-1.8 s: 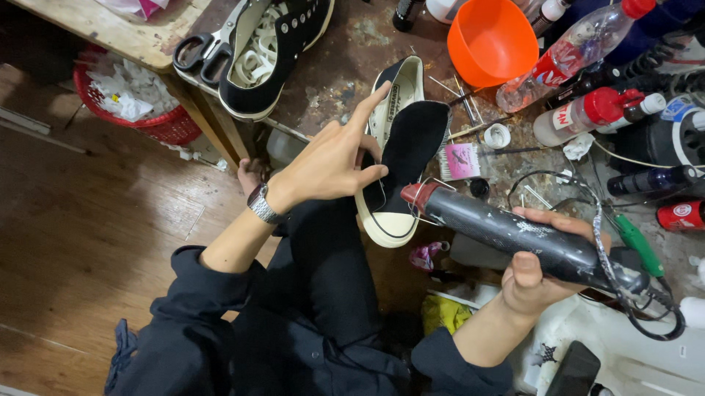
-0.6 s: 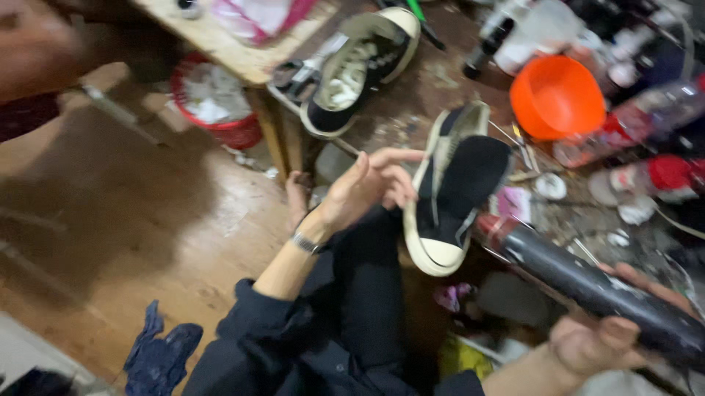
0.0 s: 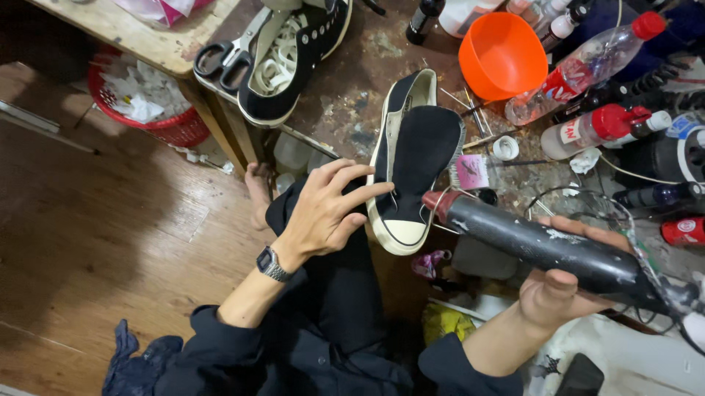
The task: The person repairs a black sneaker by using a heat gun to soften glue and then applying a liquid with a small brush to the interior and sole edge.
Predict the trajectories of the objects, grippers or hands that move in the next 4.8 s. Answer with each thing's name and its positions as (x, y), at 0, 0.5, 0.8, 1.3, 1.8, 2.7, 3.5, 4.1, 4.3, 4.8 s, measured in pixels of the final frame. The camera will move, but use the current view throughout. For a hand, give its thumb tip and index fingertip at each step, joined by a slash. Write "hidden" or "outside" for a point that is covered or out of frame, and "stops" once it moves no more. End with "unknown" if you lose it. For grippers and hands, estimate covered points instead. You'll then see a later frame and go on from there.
black heat gun with red nozzle: (545, 247) (538, 246) (539, 244) (536, 244) (547, 254) (660, 278) (628, 254) (629, 264) (642, 256) (642, 256)
black sneaker with white toe cap, empty inside: (412, 163) (412, 163) (412, 163) (412, 163) (412, 163) (425, 168) (402, 167) (396, 165) stops
left hand: (361, 221)/(390, 186) (354, 223)/(384, 187) (355, 225)/(386, 187) (323, 211)/(352, 169) (375, 142)/(384, 117) (437, 106)/(437, 132) (414, 149)/(416, 143) (394, 167)/(396, 167) (396, 171)/(391, 170) (389, 169)/(384, 173)
right hand: (559, 275)/(597, 235) (556, 275)/(592, 233) (549, 269)/(583, 231) (538, 266)/(582, 235) (552, 276)/(590, 236) (671, 274)/outside (624, 221)/(654, 224) (624, 230)/(657, 236) (634, 243)/(673, 241) (585, 186)/(576, 167)

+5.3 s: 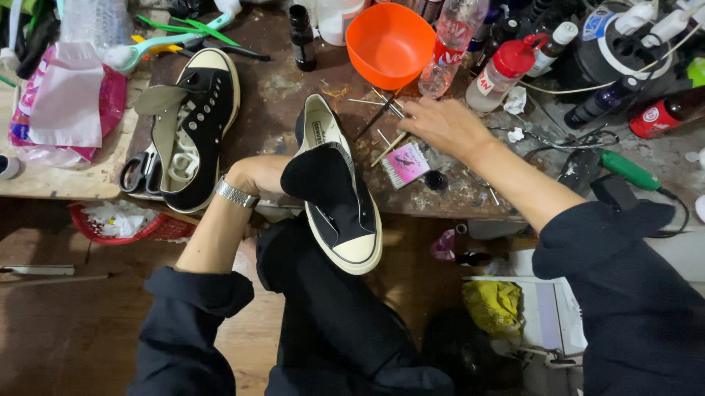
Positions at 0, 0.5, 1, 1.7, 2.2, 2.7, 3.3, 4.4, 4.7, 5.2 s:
black sneaker with white toe cap, empty inside: (336, 187) (346, 185) (351, 183) (350, 179) (353, 178) (354, 177) (353, 177) (349, 178) stops
thin wooden-handled paintbrush: (400, 139) (425, 89) (423, 192) (417, 189) (420, 185) (420, 187) (422, 189) (420, 192) (427, 199) (478, 227)
left hand: (321, 193)/(329, 198) (348, 189)/(327, 195) (334, 147)/(328, 147) (314, 151)/(315, 163) (360, 176)/(331, 187) (351, 178)/(354, 178) (363, 184)/(369, 183) (340, 194)/(357, 179) (341, 185)/(359, 174) (338, 174)/(355, 168)
right hand: (419, 121)/(411, 130) (434, 83)/(430, 86) (375, 191)/(395, 174) (386, 188)/(398, 180) (385, 187)/(397, 180) (386, 187)/(400, 179) (385, 187)/(401, 179) (384, 189)/(402, 178) (396, 189)/(407, 180) (469, 217)/(481, 194)

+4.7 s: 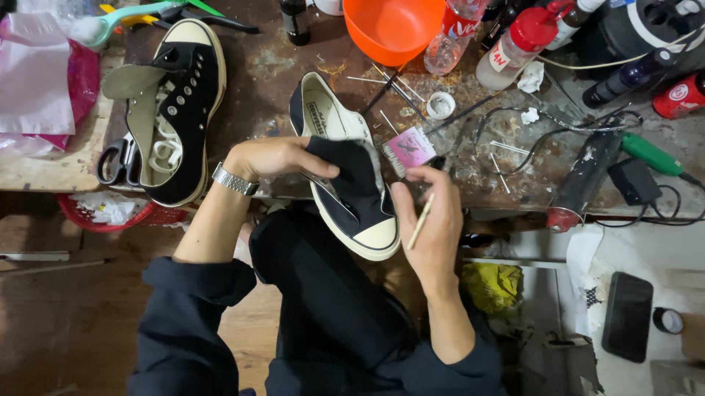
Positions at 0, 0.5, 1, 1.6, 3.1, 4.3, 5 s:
black sneaker with white toe cap, empty inside: (347, 171) (343, 171) (340, 168) (340, 168) (332, 170) stops
thin wooden-handled paintbrush: (432, 196) (490, 227) (520, 179) (526, 164) (455, 154) (446, 134) (428, 124)
left hand: (336, 179)/(357, 166) (333, 167)/(352, 159) (331, 162)/(353, 155) (329, 149)/(357, 152) (322, 128)/(352, 146) (330, 128)/(351, 115) (320, 136)/(356, 135)
right hand: (398, 183)/(409, 174) (478, 214)/(491, 188) (483, 171)/(476, 172) (482, 156)/(476, 157) (383, 143)/(380, 140) (376, 128)/(374, 128) (358, 121)/(357, 120)

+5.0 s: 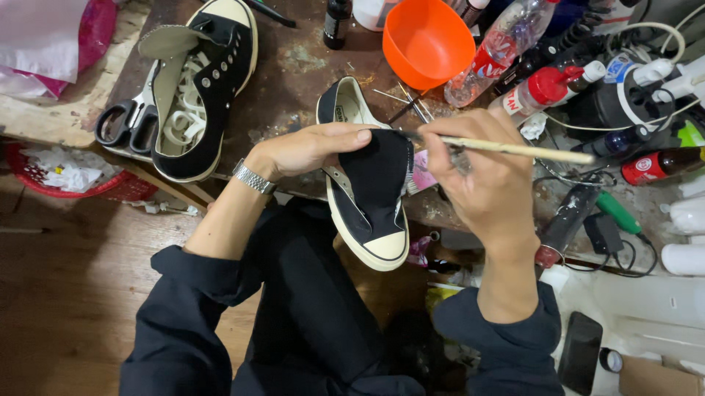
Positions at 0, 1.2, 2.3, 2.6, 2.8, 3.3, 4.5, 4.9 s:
thin wooden-handled paintbrush: (496, 146) (550, 103) (518, 180) (512, 182) (521, 186) (515, 197) (538, 176) (524, 201)
left hand: (367, 138)/(394, 144) (375, 134)/(395, 128) (373, 131)/(394, 132) (374, 131)/(393, 134) (376, 131)/(394, 136) (369, 131)/(386, 147) (365, 132)/(382, 139) (366, 131)/(386, 134)
right hand: (427, 131)/(425, 130) (479, 111)/(459, 115) (451, 169)/(442, 170) (445, 171)/(441, 176) (448, 161)/(441, 164) (446, 170)/(439, 171) (485, 167)/(473, 170) (463, 192)/(446, 183)

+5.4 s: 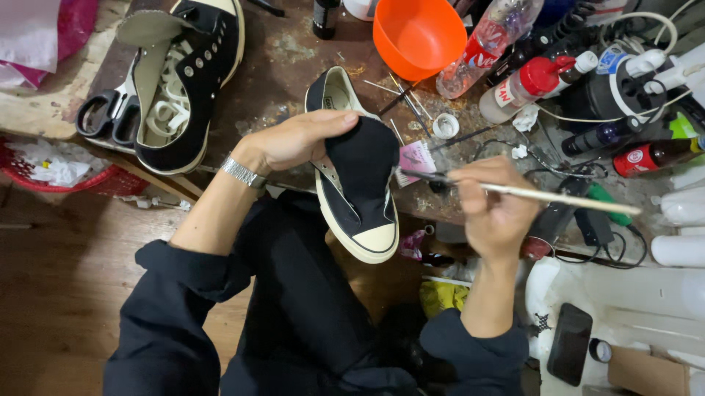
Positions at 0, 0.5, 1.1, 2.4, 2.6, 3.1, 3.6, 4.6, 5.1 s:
thin wooden-handled paintbrush: (518, 192) (542, 192) (509, 174) (495, 214) (493, 214) (486, 220) (483, 219) (465, 242) (468, 237)
left hand: (359, 116)/(381, 119) (360, 117)/(377, 122) (349, 141)/(360, 146) (359, 173)/(370, 166) (361, 174)/(368, 168) (360, 170)/(368, 167) (363, 176)/(371, 170) (367, 174)/(368, 169) (364, 169)/(366, 167)
right hand: (467, 177)/(453, 177) (488, 169)/(479, 171) (478, 169)/(471, 176) (452, 201)/(440, 199) (447, 199)/(438, 197) (433, 200)/(425, 198) (435, 194)/(429, 190) (406, 208)/(413, 208) (423, 202)/(422, 200)

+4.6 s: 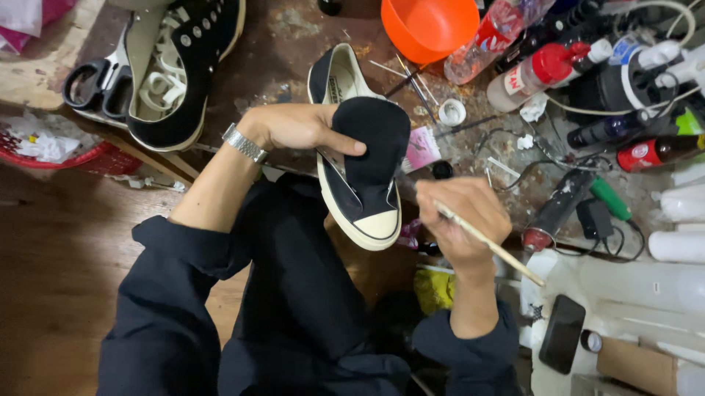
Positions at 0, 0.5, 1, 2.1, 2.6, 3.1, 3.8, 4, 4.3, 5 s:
thin wooden-handled paintbrush: (471, 231) (474, 227) (486, 216) (522, 170) (509, 166) (508, 218) (489, 216) (488, 210) (491, 210) (485, 206)
left hand: (371, 160)/(372, 154) (369, 154)/(370, 152) (368, 157)/(371, 154) (359, 183)/(369, 165) (360, 186)/(370, 167) (373, 156)/(370, 155) (355, 147)/(363, 139) (364, 153)/(375, 141) stops
right hand: (413, 195)/(418, 195) (429, 189)/(428, 187) (444, 186)/(439, 182) (484, 169)/(478, 169) (474, 167)/(467, 166) (472, 201)/(461, 200) (454, 194)/(445, 193) (443, 182)/(437, 185) (438, 184)/(431, 184) (444, 182)/(431, 178)

